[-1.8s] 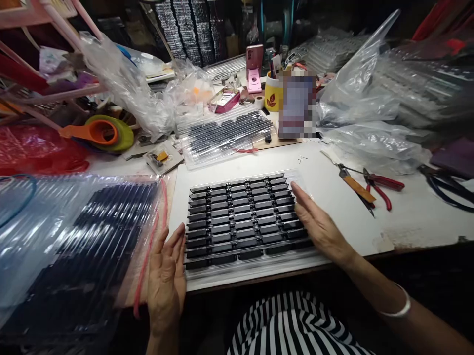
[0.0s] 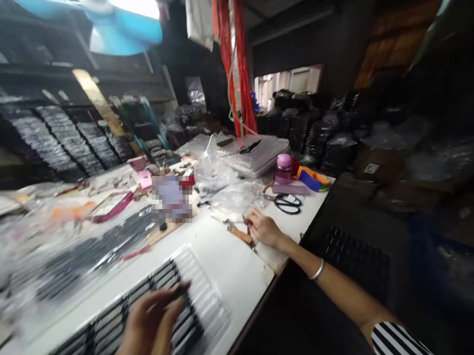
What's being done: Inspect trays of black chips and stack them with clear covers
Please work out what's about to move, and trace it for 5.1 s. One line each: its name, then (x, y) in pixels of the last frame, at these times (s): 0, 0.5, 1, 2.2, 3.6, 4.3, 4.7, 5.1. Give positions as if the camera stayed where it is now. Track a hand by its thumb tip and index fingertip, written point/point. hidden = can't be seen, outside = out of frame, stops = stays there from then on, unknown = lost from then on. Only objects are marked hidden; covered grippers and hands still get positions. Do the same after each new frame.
red-handled screwdriver: (248, 223) (264, 247) (265, 257) (244, 256) (257, 258) (239, 257) (243, 253) (236, 261)
small black chip: hidden (247, 278) (238, 289) (115, 336) hidden hidden hidden hidden
small black chip: hidden hidden hidden hidden (235, 275) outside (106, 331) hidden
right hand: (247, 222)/(246, 222) (255, 264)/(250, 262) (246, 275)/(239, 277) (230, 268)/(229, 266) (243, 269)/(236, 265) (228, 267)/(227, 262) (230, 262)/(230, 258) (221, 269)/(227, 254)

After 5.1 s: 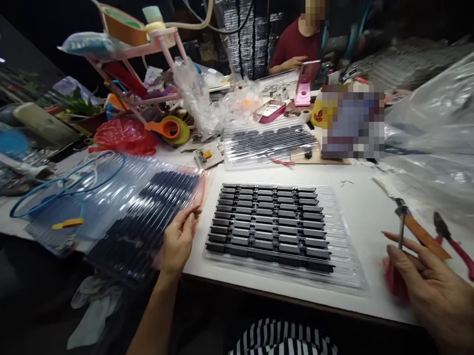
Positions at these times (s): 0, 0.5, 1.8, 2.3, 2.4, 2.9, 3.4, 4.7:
clear ribbed plastic chip tray: (280, 231) (268, 230) (273, 228) (272, 228) (276, 227) (278, 212) (279, 213) (276, 218)
red-handled screwdriver: (400, 251) (325, 208) (383, 216) (388, 218) stops
left hand: (196, 213)/(201, 206) (196, 231)/(201, 219) (210, 231)/(208, 217) (217, 194)/(218, 189) (211, 194)/(215, 188) (198, 194)/(202, 183) (195, 195)/(199, 182) (187, 196)/(194, 183)
right hand: (386, 245)/(385, 233) (318, 216)/(319, 207) (396, 225)/(398, 211) (337, 200)/(330, 201) (339, 203)/(330, 198) (346, 194)/(349, 173) (347, 194)/(352, 172) (346, 199)/(349, 175)

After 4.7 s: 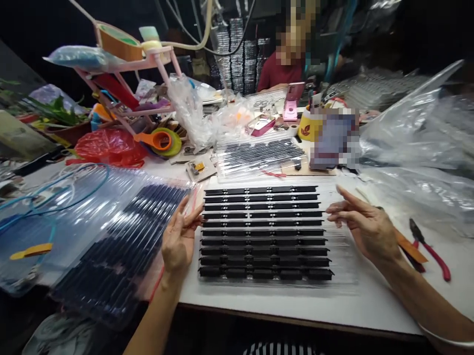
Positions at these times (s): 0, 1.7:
clear ribbed plastic chip tray: (273, 234) (264, 248)
left hand: (180, 213)/(187, 199) (210, 212)/(208, 206)
right hand: (337, 211)/(337, 188) (330, 222)/(323, 206)

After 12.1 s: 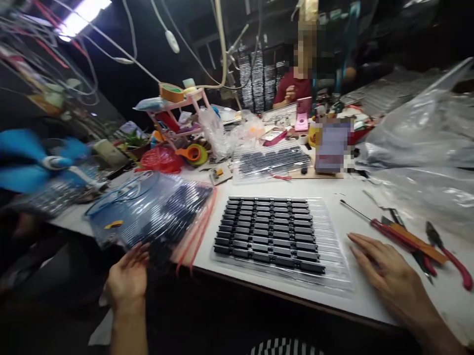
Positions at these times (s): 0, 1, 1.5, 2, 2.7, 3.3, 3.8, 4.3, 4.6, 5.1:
clear ribbed plastic chip tray: (278, 237) (278, 237) (278, 237) (278, 237) (278, 237) (278, 237) (278, 237) (278, 237) (267, 234) (277, 293)
clear ribbed plastic cover tray: hidden (160, 198) (117, 233) (174, 258) (267, 233) (268, 231) (267, 227) (268, 230) (268, 230) (278, 286)
left hand: (121, 258)/(134, 247) (151, 252)/(142, 245) (180, 250)/(172, 251) (209, 234)/(201, 220) (213, 226)/(213, 215) (231, 219)/(230, 205) (232, 223)/(230, 206) (229, 221)/(228, 207) (228, 220)/(227, 209) (202, 272)/(217, 255)
right hand: (353, 252)/(346, 236) (355, 254)/(348, 240) (260, 324)/(240, 306) (249, 258)/(249, 243) unknown

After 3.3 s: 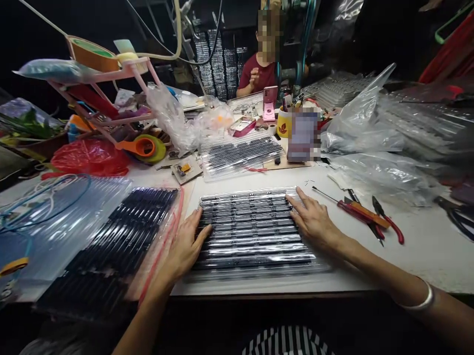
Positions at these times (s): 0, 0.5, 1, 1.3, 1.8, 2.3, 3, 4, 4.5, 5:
clear ribbed plastic chip tray: (256, 238) (256, 238) (256, 238) (253, 236) (274, 300) (258, 239) (261, 237) (254, 238) (263, 225) (334, 159)
clear ribbed plastic cover tray: (256, 233) (253, 228) (254, 231) (254, 231) (277, 294) (258, 248) (261, 243) stops
left hand: (210, 226)/(206, 209) (211, 229)/(205, 210) (206, 228)/(203, 211) (206, 227)/(202, 214) (179, 301)/(198, 274) (160, 238)/(169, 230) (197, 238)/(194, 222) (189, 255)/(195, 236) (160, 254)/(179, 234) (188, 248)/(187, 233)
right hand: (291, 211)/(286, 197) (292, 210)/(286, 196) (300, 205)/(291, 194) (298, 206)/(287, 193) (362, 277)/(331, 246) (357, 238)/(336, 222) (318, 223)/(312, 209) (306, 220)/(308, 204) (336, 205)/(328, 185) (378, 212)/(364, 198)

